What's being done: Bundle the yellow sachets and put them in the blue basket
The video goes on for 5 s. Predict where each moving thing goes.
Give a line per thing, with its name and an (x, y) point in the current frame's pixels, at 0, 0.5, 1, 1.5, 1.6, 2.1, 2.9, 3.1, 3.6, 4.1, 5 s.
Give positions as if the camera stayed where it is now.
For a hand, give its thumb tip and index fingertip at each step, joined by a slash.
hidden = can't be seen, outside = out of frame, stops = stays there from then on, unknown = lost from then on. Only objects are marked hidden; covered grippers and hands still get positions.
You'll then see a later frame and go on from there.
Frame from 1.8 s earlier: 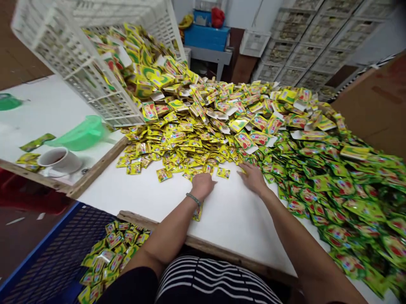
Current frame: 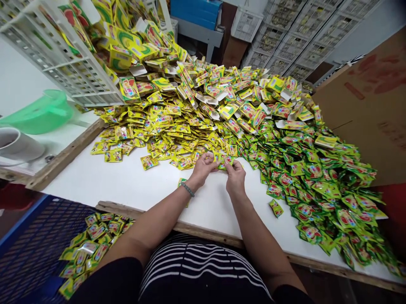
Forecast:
yellow-green watermelon-print carton: (247, 127) (236, 142) (226, 157) (224, 166) (225, 166) (223, 179) (220, 175) (221, 180) (221, 176) (220, 178) (220, 170)
bunch of yellow and green sachets: (221, 160) (212, 156) (242, 155) (242, 164) (244, 166) (237, 170) (238, 169) (235, 174) (233, 166) (229, 167) hidden
left hand: (222, 162)/(213, 159) (215, 156)/(208, 154) (222, 163)/(216, 144) (225, 166)/(220, 164) (226, 165)/(220, 163) (231, 179)/(228, 173) (229, 173)/(224, 167) (230, 178)/(226, 172) (231, 173)/(228, 164) (230, 174)/(225, 166) (230, 167)/(223, 157)

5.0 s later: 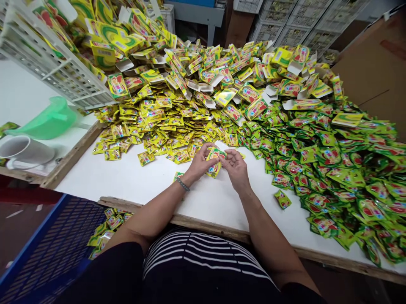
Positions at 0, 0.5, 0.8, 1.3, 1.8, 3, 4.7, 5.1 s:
yellow-green watermelon-print carton: (214, 162) (214, 163) (212, 164) (215, 165) (207, 166) (173, 184) stops
yellow-green watermelon-print carton: hidden hidden hidden hidden hidden hidden (218, 98) (230, 141)
bunch of yellow and green sachets: hidden hidden hidden hidden hidden (244, 155) (285, 152) (257, 150)
left hand: (224, 158)/(218, 148) (219, 151)/(217, 149) (219, 154)/(213, 148) stops
right hand: (223, 158)/(226, 152) (223, 158)/(225, 149) (223, 159)/(221, 154) (227, 158)/(223, 155) (219, 160)/(213, 156) (243, 155)/(247, 149) (281, 148)/(277, 147) (256, 148)/(254, 147)

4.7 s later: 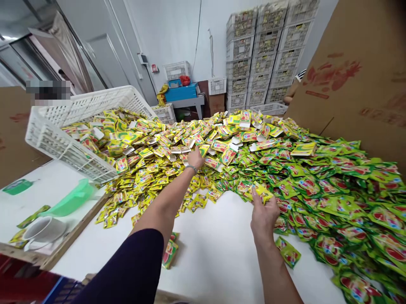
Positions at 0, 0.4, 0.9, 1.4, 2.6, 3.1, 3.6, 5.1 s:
yellow-green watermelon-print carton: (198, 156) (207, 192) (207, 219) (204, 223) (207, 229) (207, 225) (208, 231) (172, 244)
bunch of yellow and green sachets: (262, 193) (234, 197) (225, 204) (218, 209) hidden hidden hidden hidden
left hand: (208, 157)/(201, 148) (213, 197)/(212, 193) (213, 219)/(210, 216) (211, 218)/(211, 217) (207, 219)/(210, 215) (207, 218)/(205, 207) (206, 220)/(202, 210) (183, 243)/(186, 222)
right hand: (254, 191)/(255, 189) (229, 195)/(232, 193) (222, 202)/(225, 202) (216, 210)/(221, 211) unknown

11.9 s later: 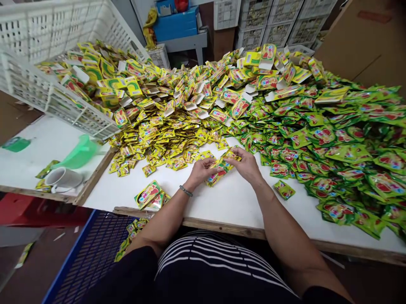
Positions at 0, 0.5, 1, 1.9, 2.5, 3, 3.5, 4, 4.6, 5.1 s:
yellow-green watermelon-print carton: (216, 175) (214, 175) (213, 175) (213, 175) (209, 173) (207, 169) (212, 177) (211, 179) (216, 179) (213, 183)
bunch of yellow and green sachets: (230, 158) (224, 159) (222, 162) hidden hidden hidden hidden hidden hidden hidden
left hand: (223, 171)/(219, 164) (220, 170)/(218, 163) (220, 170)/(219, 164) (222, 172)/(220, 163) (215, 163)/(210, 155) (211, 157)/(207, 154) (215, 169)/(210, 159) (212, 170)/(211, 162) (216, 171)/(214, 163) (216, 173)/(217, 164)
right hand: (224, 158)/(227, 156) (222, 158)/(223, 159) (221, 158)/(222, 160) (219, 160)/(216, 168) (211, 162)/(211, 163) (212, 157)/(213, 161) (217, 166)/(220, 163) (213, 170)/(216, 165) (224, 171)/(221, 168) unknown

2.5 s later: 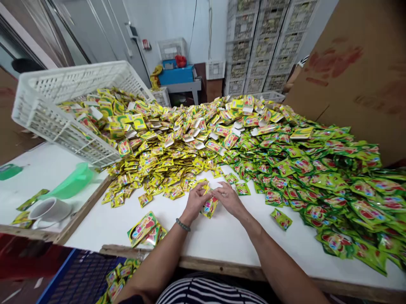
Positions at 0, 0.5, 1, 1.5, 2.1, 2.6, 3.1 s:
yellow-green watermelon-print carton: (209, 203) (208, 199) (213, 208) (212, 210) (217, 210) (214, 214) (214, 206)
left hand: (215, 193)/(210, 184) (212, 187)/(207, 183) (216, 199)/(210, 189) (213, 200)/(211, 192) (217, 202)/(214, 193) (217, 203)/(217, 194) (215, 198)/(215, 190)
right hand: (212, 191)/(211, 193) (212, 187)/(214, 191) (217, 196)/(219, 192) (214, 200)/(216, 195) (225, 201)/(221, 198) unknown

